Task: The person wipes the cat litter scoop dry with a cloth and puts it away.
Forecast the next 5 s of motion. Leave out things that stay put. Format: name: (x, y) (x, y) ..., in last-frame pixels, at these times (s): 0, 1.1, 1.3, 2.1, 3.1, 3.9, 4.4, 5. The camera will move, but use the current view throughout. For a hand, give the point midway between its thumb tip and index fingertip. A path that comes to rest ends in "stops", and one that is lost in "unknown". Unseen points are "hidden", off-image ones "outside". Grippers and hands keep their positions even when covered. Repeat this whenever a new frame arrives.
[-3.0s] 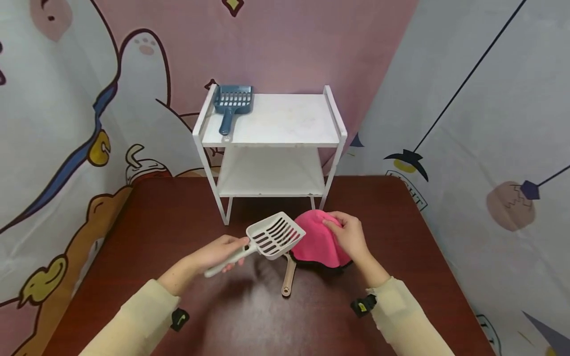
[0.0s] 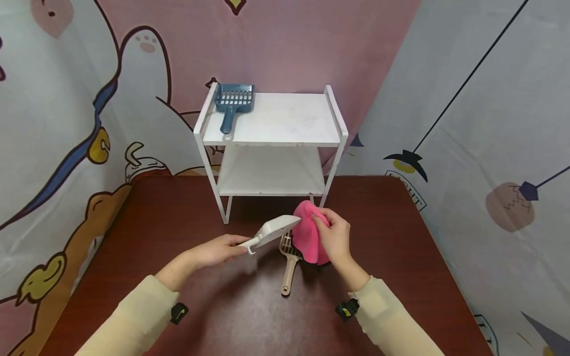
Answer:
white litter scoop: (272, 230) (263, 229) (265, 231) (265, 246) (268, 215) (270, 188) (282, 168) (282, 142)
pink cloth: (309, 234) (302, 224) (304, 230) (293, 232) (317, 239) stops
left hand: (258, 248) (255, 246) (253, 247) (255, 253) (248, 234) (255, 213) (266, 193) (272, 167)
right hand: (319, 213) (296, 229) (303, 226) (282, 244) (325, 219) stops

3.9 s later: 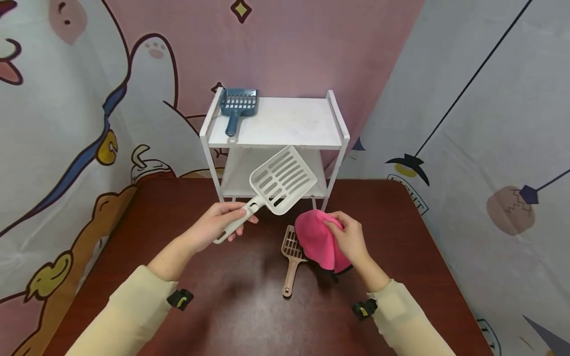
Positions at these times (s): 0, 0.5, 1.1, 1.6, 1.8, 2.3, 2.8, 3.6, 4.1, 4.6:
white litter scoop: (273, 189) (285, 170) (285, 144) (282, 135) (280, 133) (278, 130) (280, 125) (278, 113) stops
left hand: (258, 213) (270, 193) (275, 169) (277, 159) (278, 153) (271, 154) (280, 157) (291, 143) (292, 140) (290, 145)

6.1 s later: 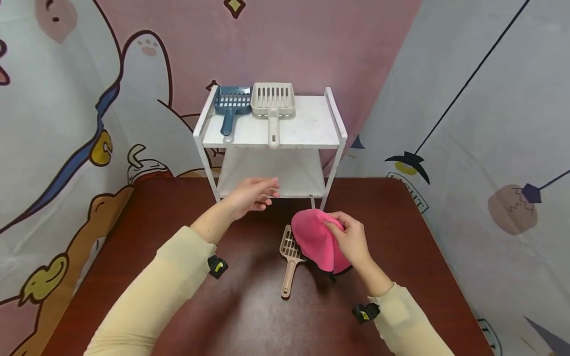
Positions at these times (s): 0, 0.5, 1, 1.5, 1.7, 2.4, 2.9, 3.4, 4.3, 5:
pink cloth: (320, 240) (332, 239) (340, 239) (342, 242) (341, 243) (342, 244) (340, 244) (332, 244) (299, 257) (314, 250)
beige litter scoop: (291, 253) (291, 253) (291, 253) (291, 253) (291, 253) (292, 251) (281, 239) (273, 228) (283, 226) (285, 232)
left hand: (284, 184) (279, 224) (279, 245) (284, 261) (289, 266) (292, 268) (278, 256) (270, 245) (282, 244) (281, 250)
right hand: (330, 220) (344, 219) (353, 218) (354, 221) (354, 221) (354, 222) (352, 222) (343, 222) (309, 236) (328, 227)

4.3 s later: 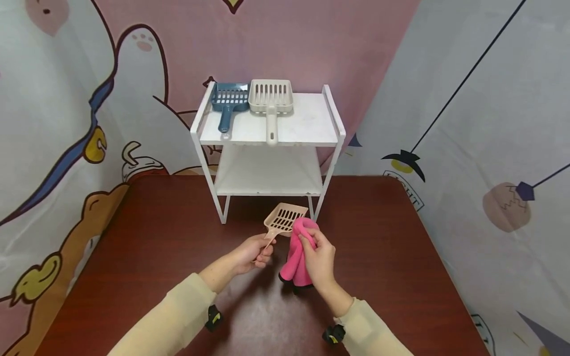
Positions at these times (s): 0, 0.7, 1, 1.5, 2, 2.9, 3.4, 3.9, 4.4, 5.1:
pink cloth: (297, 255) (312, 248) (314, 246) (317, 236) (308, 247) (321, 250) (311, 254) (309, 253) (308, 250) (309, 256)
beige litter scoop: (281, 224) (284, 230) (285, 230) (288, 258) (284, 267) (268, 250) (278, 250) stops
left hand: (279, 242) (279, 248) (276, 248) (269, 263) (267, 266) (250, 254) (265, 254) (271, 254) stops
right hand: (307, 234) (326, 225) (331, 220) (325, 220) (309, 237) (324, 232) (307, 231) (293, 235) (289, 240) (294, 253)

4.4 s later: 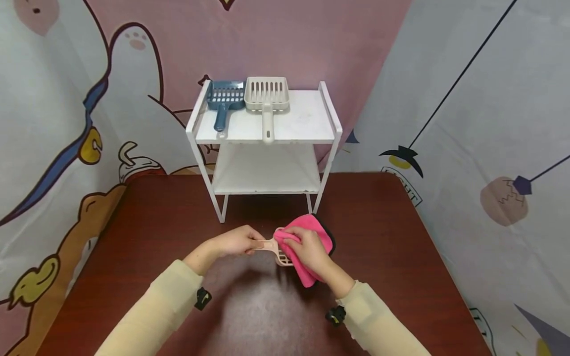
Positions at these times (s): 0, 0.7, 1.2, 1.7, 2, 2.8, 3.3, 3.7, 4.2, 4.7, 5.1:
beige litter scoop: (276, 247) (276, 247) (277, 242) (268, 226) (267, 227) (268, 232) (273, 232) (275, 240) (277, 238) (281, 238) (280, 227)
left hand: (270, 250) (270, 250) (268, 246) (255, 236) (257, 236) (256, 240) (265, 243) (273, 249) (272, 248) (270, 249) (262, 238)
right hand: (287, 238) (293, 252) (307, 241) (326, 225) (324, 224) (323, 222) (309, 221) (294, 226) (303, 222) (318, 217) (325, 218)

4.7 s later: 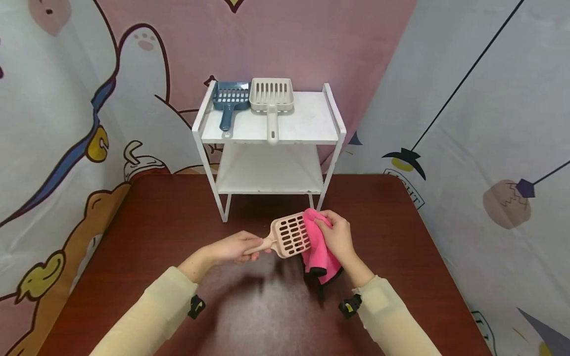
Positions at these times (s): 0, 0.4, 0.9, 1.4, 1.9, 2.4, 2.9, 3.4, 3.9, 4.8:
beige litter scoop: (284, 237) (283, 226) (295, 229) (303, 204) (309, 189) (314, 152) (309, 126) (304, 114) (303, 113) (315, 107)
left hand: (273, 248) (265, 237) (273, 241) (282, 220) (286, 205) (294, 171) (298, 144) (298, 129) (307, 124) (322, 115)
right hand: (321, 218) (327, 218) (334, 220) stops

